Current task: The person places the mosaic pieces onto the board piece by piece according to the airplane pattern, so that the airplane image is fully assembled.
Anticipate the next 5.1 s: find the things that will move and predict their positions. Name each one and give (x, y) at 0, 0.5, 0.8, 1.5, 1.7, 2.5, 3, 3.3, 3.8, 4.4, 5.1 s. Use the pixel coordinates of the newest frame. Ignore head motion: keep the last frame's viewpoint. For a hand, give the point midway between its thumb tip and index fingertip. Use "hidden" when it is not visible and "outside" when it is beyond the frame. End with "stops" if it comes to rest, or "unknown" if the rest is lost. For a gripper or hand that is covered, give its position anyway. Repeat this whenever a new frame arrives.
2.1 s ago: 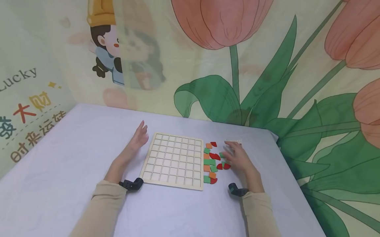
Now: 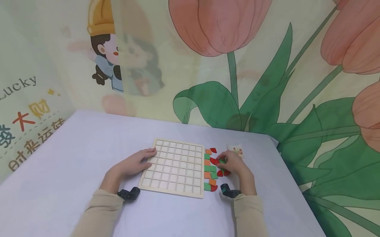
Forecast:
red quarter-circle mosaic piece: (216, 162) (209, 164) (210, 164) (208, 162) (207, 160) (198, 159) stops
right hand: (216, 163) (215, 164) (209, 164) (207, 163) (207, 159) (198, 160) stops

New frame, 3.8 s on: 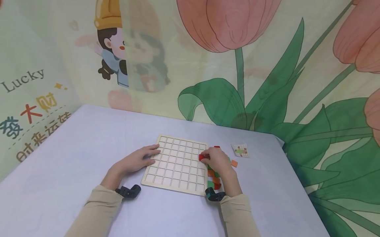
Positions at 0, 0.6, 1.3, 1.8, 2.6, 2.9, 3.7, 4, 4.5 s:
right hand: (200, 159) (201, 159) (201, 159) (201, 160) (202, 160) (202, 160) (200, 160) (201, 159) (208, 155)

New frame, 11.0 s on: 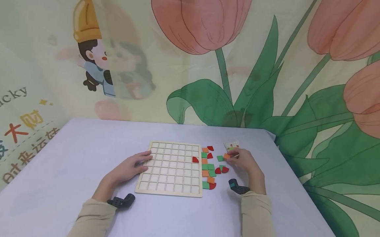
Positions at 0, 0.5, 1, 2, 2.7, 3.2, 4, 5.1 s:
orange square mosaic piece: (227, 157) (221, 156) (217, 155) (207, 157) (200, 162) (197, 165) stops
right hand: (227, 158) (221, 157) (216, 157) (205, 158) (199, 164) (197, 167) stops

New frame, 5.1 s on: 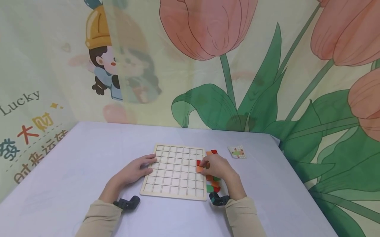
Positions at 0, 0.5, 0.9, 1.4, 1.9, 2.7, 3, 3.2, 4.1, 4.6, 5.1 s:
right hand: (199, 171) (199, 171) (199, 171) (199, 170) (199, 167) (213, 160) (216, 160) (213, 159) (214, 162) (216, 164) (214, 159)

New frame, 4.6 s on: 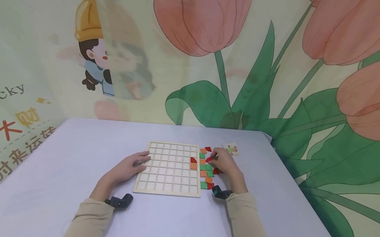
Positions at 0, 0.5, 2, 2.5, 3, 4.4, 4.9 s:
red quarter-circle mosaic piece: (209, 159) (211, 156) (201, 162) (197, 166) (195, 170) (192, 171) (192, 173)
right hand: (210, 161) (208, 156) (199, 161) (196, 165) (195, 169) (193, 172) (191, 166)

